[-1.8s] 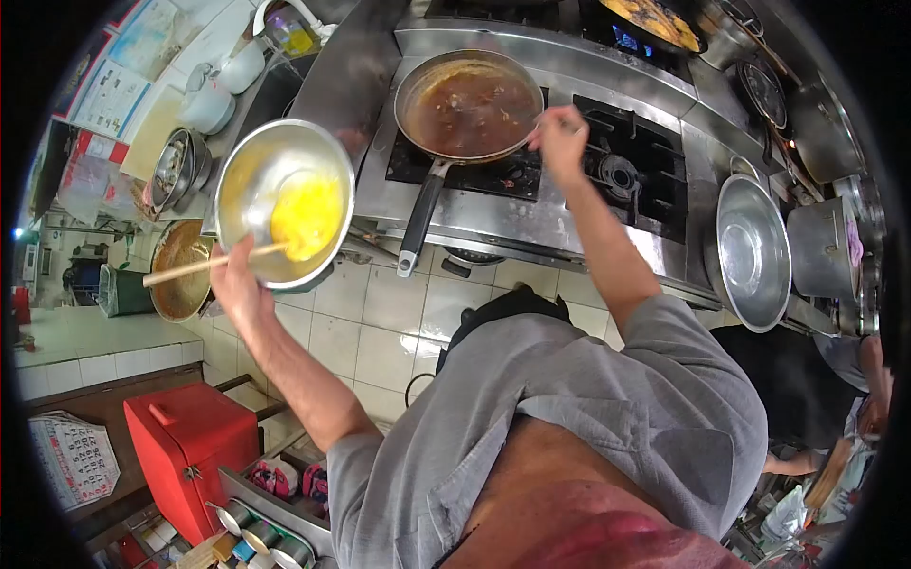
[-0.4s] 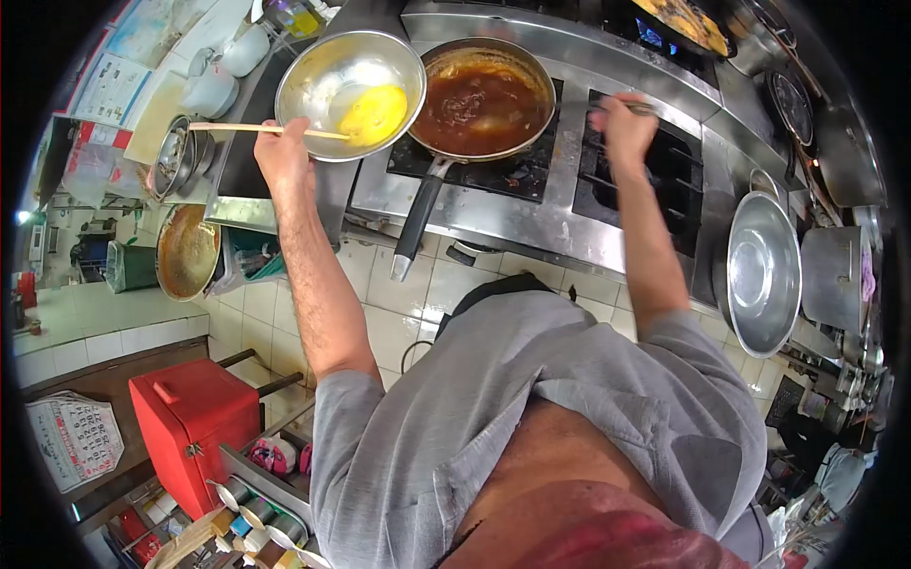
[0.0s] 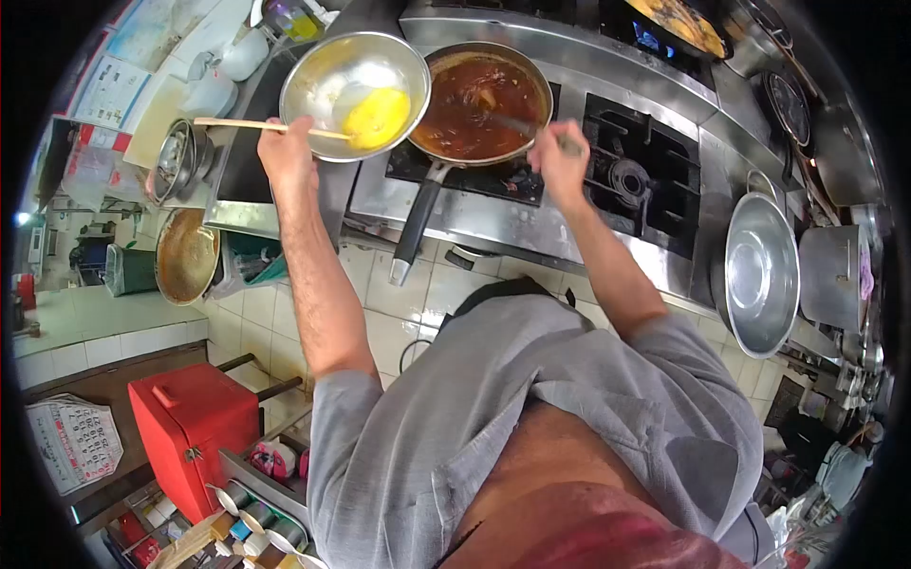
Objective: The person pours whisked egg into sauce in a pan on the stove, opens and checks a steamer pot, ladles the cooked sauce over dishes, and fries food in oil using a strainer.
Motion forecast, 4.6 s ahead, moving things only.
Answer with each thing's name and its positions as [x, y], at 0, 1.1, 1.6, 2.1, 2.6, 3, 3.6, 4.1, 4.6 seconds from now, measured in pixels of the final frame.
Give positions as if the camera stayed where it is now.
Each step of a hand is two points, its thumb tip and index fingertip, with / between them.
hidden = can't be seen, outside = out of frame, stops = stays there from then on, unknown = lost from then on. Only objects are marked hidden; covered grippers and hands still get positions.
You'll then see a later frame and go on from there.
small steel mixing bowl: [354, 95] [358, 82] [372, 67] [399, 18] [418, 15] outside [465, 14] [490, 34] [420, 16]
wooden chopsticks: [273, 127] [279, 107] [295, 84] [319, 21] [340, 12] outside [429, 55] [443, 70] [358, 61]
long-handled steel spoon: [515, 125] [561, 110] [516, 142] [587, 131] [592, 136] [582, 140] [568, 170] [576, 75] [558, 135]
left hand: [309, 116]/[295, 126] [318, 100]/[303, 109] [327, 82]/[317, 85] [349, 23]/[332, 33] [369, 17]/[352, 26] outside/[333, 1] [428, 27]/[416, 32] [448, 45]/[439, 53] [379, 50]/[374, 54]
right hand: [558, 122]/[561, 125] [584, 102]/[584, 105] [556, 142]/[558, 145] [633, 174]/[629, 164] [653, 178]/[642, 170] [637, 189]/[636, 175] [643, 239]/[632, 215] [624, 154]/[621, 132] [622, 208]/[613, 180]

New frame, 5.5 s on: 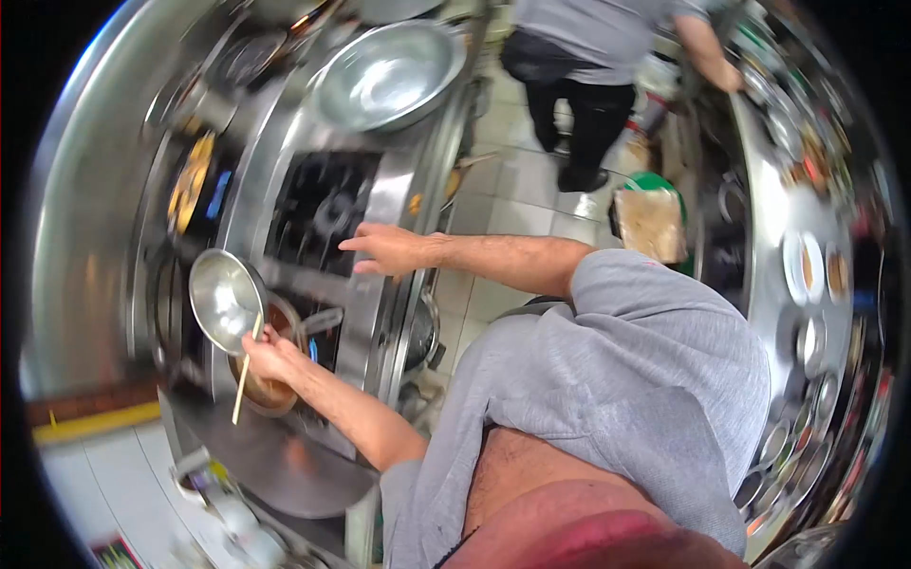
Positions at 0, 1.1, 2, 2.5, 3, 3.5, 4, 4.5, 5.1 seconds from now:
small steel mixing bowl: [228, 302] [254, 352] [783, 368] hidden hidden hidden hidden hidden hidden
wooden chopsticks: [248, 368] [285, 393] [772, 338] hidden hidden hidden hidden hidden hidden
left hand: [245, 332]/[254, 335] [264, 394]/[269, 400] [770, 356]/[765, 351] [568, 65]/[557, 57] [382, 29]/[372, 32] [368, 17]/[356, 22] [362, 22]/[349, 28] [354, 24]/[340, 29] outside
right hand: [360, 270]/[344, 246] [638, 208]/[634, 200] [843, 338]/[847, 333] [707, 78]/[708, 72] outside outside outside outside outside

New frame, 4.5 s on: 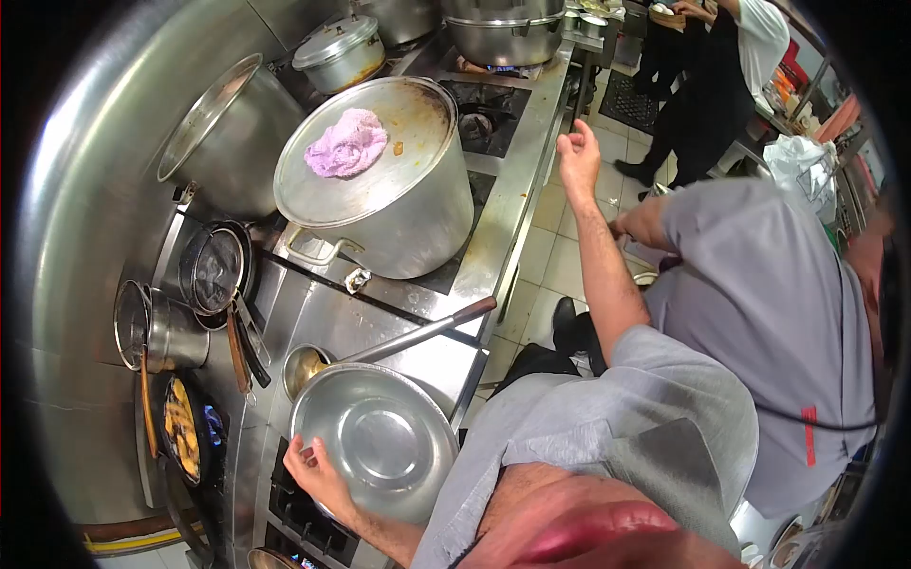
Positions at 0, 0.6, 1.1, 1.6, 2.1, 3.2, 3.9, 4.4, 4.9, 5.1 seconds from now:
left hand: [315, 443]/[299, 437] [283, 426]/[266, 437] [308, 328]/[293, 347] [299, 320]/[284, 339] [298, 321]/[285, 340] [332, 366]/[322, 385] [342, 338]/[331, 358] [348, 292]/[334, 311] [345, 310]/[333, 326] [347, 329]/[336, 344]
right hand: [560, 138]/[574, 122] outside outside outside outside outside outside outside outside outside

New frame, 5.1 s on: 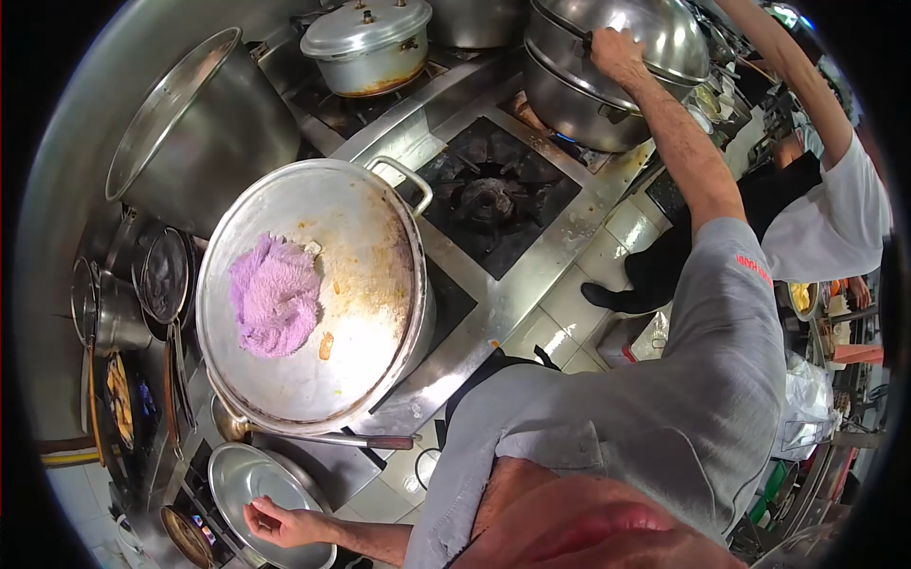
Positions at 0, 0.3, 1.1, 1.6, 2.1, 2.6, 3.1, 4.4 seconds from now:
domed steel steamer lid: [629, 31] [629, 31] [629, 31] [622, 29] [615, 27] [610, 26] [618, 35] [604, 10]
perforated steel steamer tier: [609, 71] [612, 75] [648, 83] [653, 75] [659, 65] [665, 56] [651, 56] [683, 109]
left hand: [255, 504]/[247, 504] [249, 488]/[239, 487] [584, 235]/[585, 215] unknown

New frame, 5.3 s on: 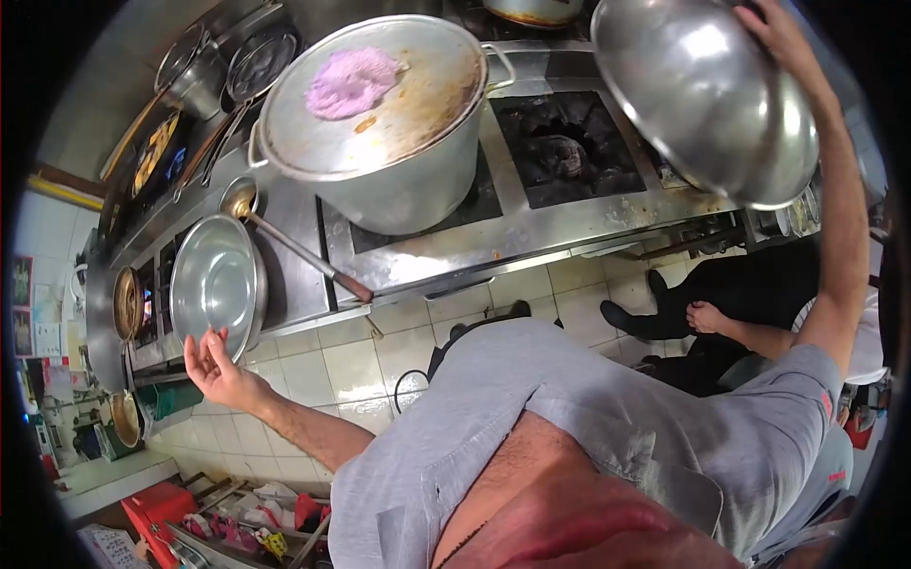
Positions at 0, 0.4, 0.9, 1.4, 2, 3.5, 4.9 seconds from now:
domed steel steamer lid: [706, 97] [638, 123] [612, 116] [622, 112] [619, 96] stops
large steel basin: [216, 289] [216, 289] [216, 289] [216, 289] [216, 289] [199, 306] [725, 28]
left hand: [211, 336]/[194, 335] [239, 389]/[221, 386] [236, 409]/[221, 407] [244, 416]/[234, 414] [197, 396]/[198, 398] [169, 358]/[163, 358] outside
right hand: [734, 14]/[733, 1] [589, 63]/[582, 52] [573, 54]/[565, 38] [549, 53]/[533, 27] [560, 40]/[551, 24] [231, 258]/[230, 251] unknown

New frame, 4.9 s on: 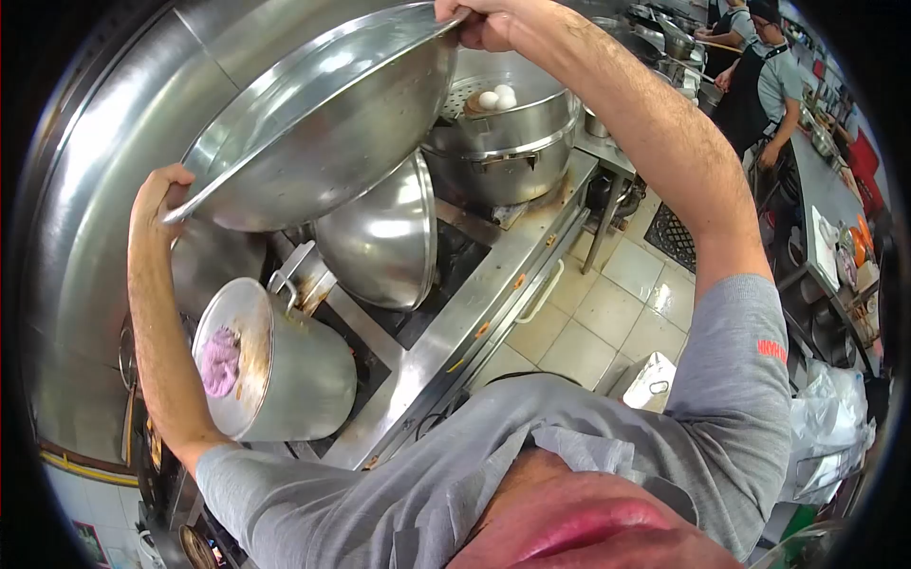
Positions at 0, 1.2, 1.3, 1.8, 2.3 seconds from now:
large steel basin: [320, 121] [399, 72] [396, 74] [386, 79] [380, 76]
left hand: [183, 170]/[172, 178] [276, 70]/[272, 71] [274, 72]/[270, 73] [264, 70]/[263, 70] [270, 56]/[266, 59]
right hand: [431, 8]/[438, 0] [491, 33]/[501, 30] [488, 35]/[498, 32] [479, 40]/[489, 38] [471, 42]/[480, 39]

